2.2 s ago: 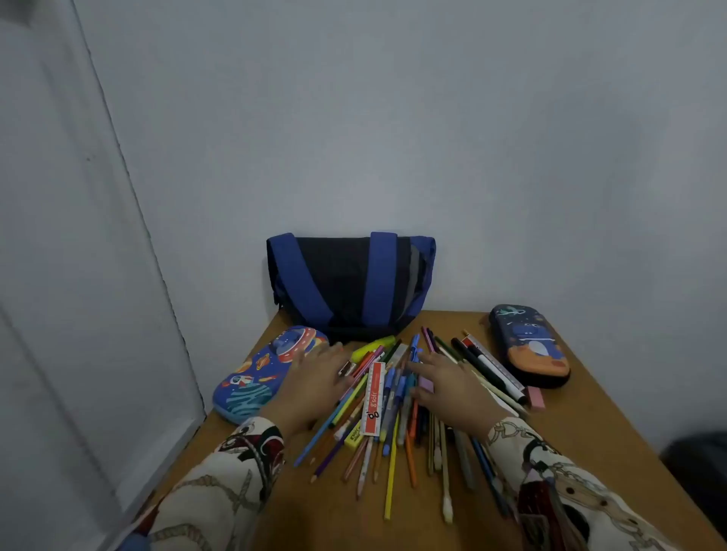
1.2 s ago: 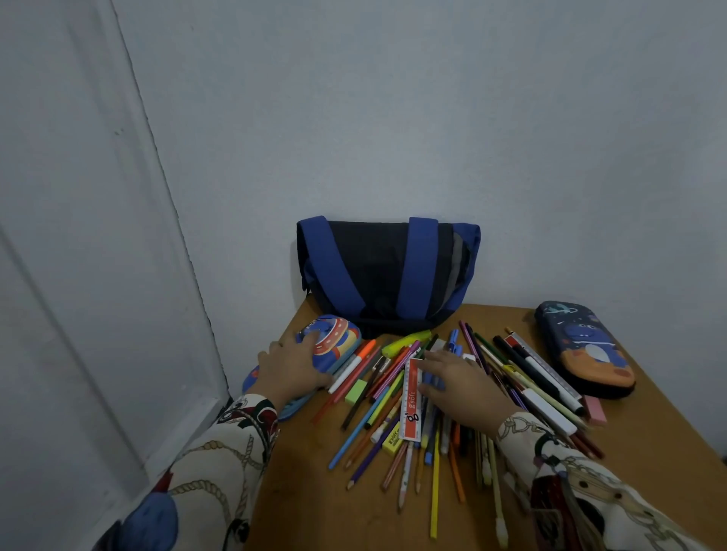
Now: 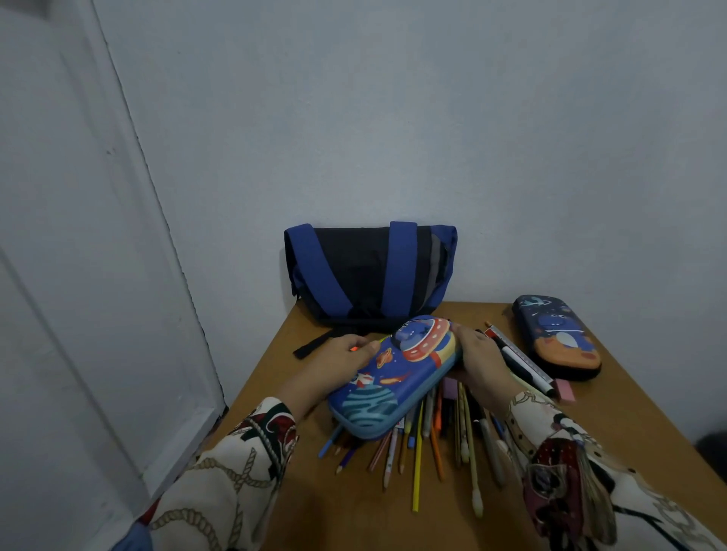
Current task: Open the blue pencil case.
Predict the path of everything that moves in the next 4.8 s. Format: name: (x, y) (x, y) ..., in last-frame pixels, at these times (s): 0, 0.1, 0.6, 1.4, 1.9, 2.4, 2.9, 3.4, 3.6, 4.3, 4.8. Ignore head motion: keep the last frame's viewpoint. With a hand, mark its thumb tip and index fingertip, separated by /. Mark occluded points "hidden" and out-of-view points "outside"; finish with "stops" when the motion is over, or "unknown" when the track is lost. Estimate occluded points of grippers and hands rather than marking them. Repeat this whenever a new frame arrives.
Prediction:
blue space-themed pencil case: (394, 376) (399, 370) (402, 352) (387, 336) (398, 359) (423, 401) (415, 399) (408, 396) (410, 400) (413, 400) (397, 379)
left hand: (379, 339)/(377, 348) (376, 340)/(376, 363) (372, 337)/(378, 359) (364, 322)/(372, 330) (383, 347)/(387, 349) (418, 373)/(418, 371) (409, 384)/(414, 369) (400, 379)/(406, 364) (404, 385)/(410, 366) (405, 385)/(415, 362) (386, 373)/(394, 344)
right hand: (449, 327)/(440, 332) (455, 325)/(445, 330) (428, 330)/(421, 338) (426, 347)/(416, 355) (421, 332)/(428, 335) (405, 319)/(426, 323) (418, 302)/(430, 306) (397, 310)/(419, 319) (405, 313)/(413, 322) (408, 310)/(415, 318) (438, 294)/(441, 296)

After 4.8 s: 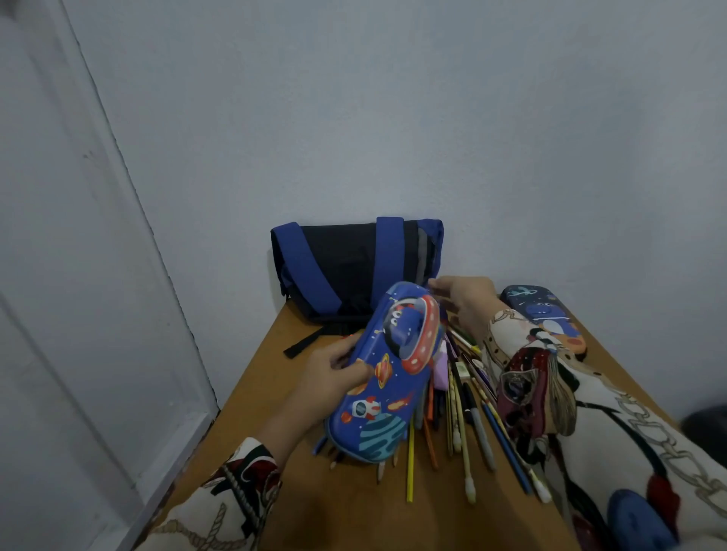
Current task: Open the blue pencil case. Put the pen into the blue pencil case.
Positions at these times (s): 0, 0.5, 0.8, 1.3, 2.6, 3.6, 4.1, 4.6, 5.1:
blue space-themed pencil case: (386, 371) (356, 317) (338, 314) (358, 326) (367, 390) (371, 407) (375, 408) (386, 412) (388, 412)
purple pen: hidden hidden hidden hidden (505, 414) (505, 414) (505, 414) (505, 414) (484, 385)
left hand: (376, 367)/(383, 337) (338, 317)/(344, 313) (324, 318)/(323, 320) (343, 334)/(354, 341) (307, 357)/(321, 373) (296, 397)/(313, 387) (331, 413)/(309, 370) (330, 400)/(312, 376) (333, 411)/(317, 423)
right hand: (426, 286)/(428, 289) (407, 349)/(407, 353) (381, 379)/(383, 384) (383, 380)/(377, 372) (430, 404)/(424, 367) (441, 403)/(435, 378) (445, 397)/(438, 367) (428, 378)/(420, 365) (503, 395)/(502, 403)

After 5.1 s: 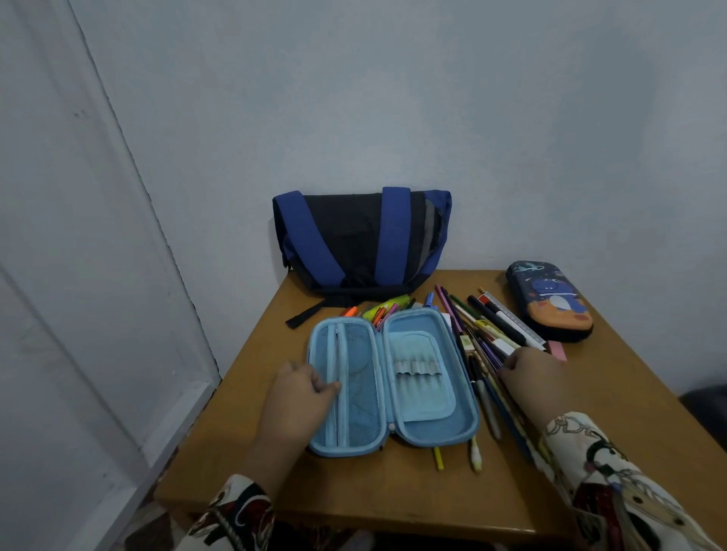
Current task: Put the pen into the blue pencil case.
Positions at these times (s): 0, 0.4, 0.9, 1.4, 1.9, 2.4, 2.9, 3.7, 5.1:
purple pen: (491, 357) (491, 357) (468, 365) (363, 397) (355, 398) (352, 395) (335, 393) stops
grey pen with black cap: (484, 396) (484, 396) (484, 396) (484, 396) (484, 396) (484, 396) (484, 396) (484, 396) (450, 294)
left hand: (336, 380)/(320, 392) (325, 384)/(315, 400) (335, 386)/(320, 404) (330, 382)/(320, 403) (333, 385)/(320, 401) (317, 382)/(320, 394) stops
right hand: (506, 368)/(506, 376) (503, 364)/(506, 378) (454, 323)/(453, 335) (360, 362)/(362, 375) (351, 377)/(358, 378) (356, 366)/(355, 371) (343, 379)/(339, 377) (480, 353)/(475, 356) (449, 282)/(451, 279)

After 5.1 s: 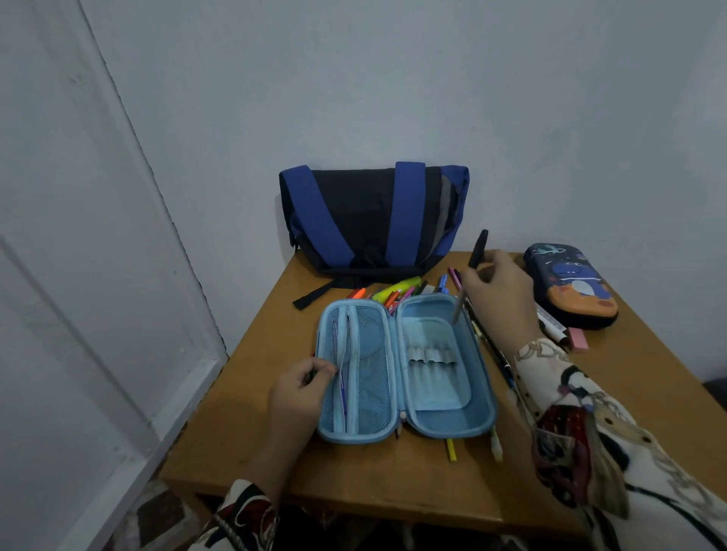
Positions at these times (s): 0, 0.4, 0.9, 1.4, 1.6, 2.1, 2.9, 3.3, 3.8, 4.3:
grey pen with black cap: (469, 276) (434, 281) (414, 295) (411, 304) (415, 307) (413, 317) stops
slim black pen: hidden hidden hidden hidden hidden hidden hidden (508, 350) (512, 345) (363, 369)
left hand: (330, 364)/(337, 378) (330, 374)/(336, 373) (325, 371)/(335, 370) (322, 373)/(335, 369) (320, 374)/(333, 369) (321, 374)/(334, 368) (332, 364)/(336, 377) (343, 369)/(328, 390) (336, 366)/(328, 391) (334, 368)/(335, 381)
right hand: (468, 264)/(470, 260) (431, 271)/(444, 263) (409, 277)/(420, 239) (416, 316)/(408, 285) (416, 321)/(410, 293) (414, 323)/(407, 303) (502, 308)/(502, 314) (503, 344)/(520, 348) (500, 322)/(511, 328) (359, 366)/(364, 373)

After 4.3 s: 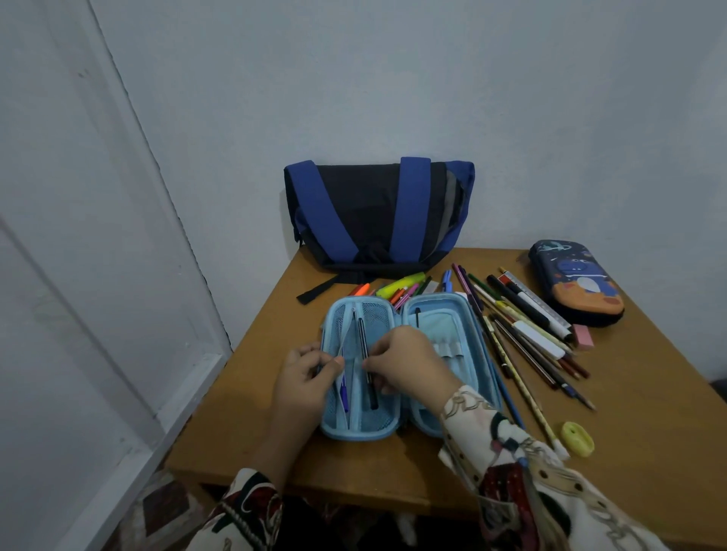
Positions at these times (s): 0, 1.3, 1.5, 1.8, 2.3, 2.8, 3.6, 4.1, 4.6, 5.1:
slim black pen: (367, 362) (345, 362) stops
yellow patterned pencil with white cap: (525, 387) (525, 387) (525, 387) (523, 387) (523, 376) (414, 302) (353, 362) (350, 364) (348, 364) (345, 369)
right hand: (363, 359)/(368, 367) (400, 332)/(393, 332) (498, 331)/(496, 332) (519, 386)/(534, 383) (514, 356)/(530, 361) (414, 306)/(409, 318) (353, 346)/(354, 350) (346, 360)/(339, 361) (350, 369)/(344, 346) (411, 336)/(397, 337)

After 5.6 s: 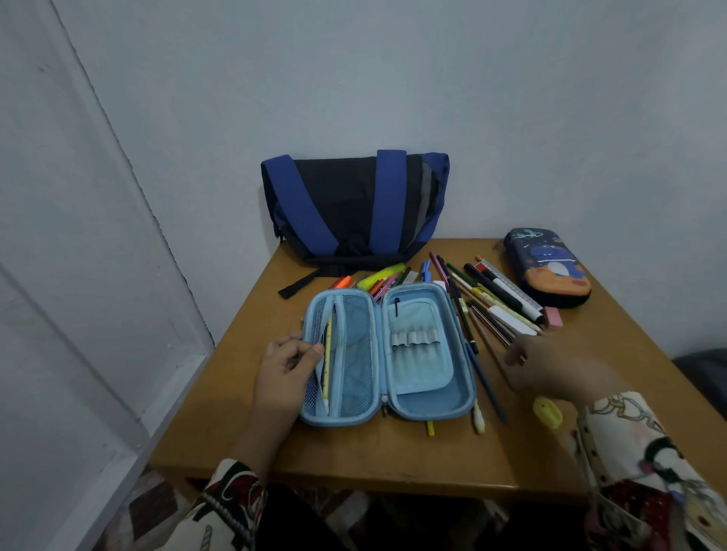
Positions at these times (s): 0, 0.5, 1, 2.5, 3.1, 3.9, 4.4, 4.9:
brown pencil: (492, 352) (492, 352) (492, 352) (337, 355) (329, 369) stops
yellow sharpener: (548, 412) (508, 349) (479, 302) (468, 302) stops
blue pencil: (486, 384) (486, 384) (486, 384) (486, 384) (486, 384) (480, 371) (478, 365) (445, 327)
right hand: (512, 375)/(503, 360) (507, 351)/(493, 332) (488, 286)/(483, 286) (338, 337)/(342, 347) (340, 340)/(330, 339) (478, 363)/(476, 365) (476, 360)/(480, 367) (434, 317)/(437, 325)

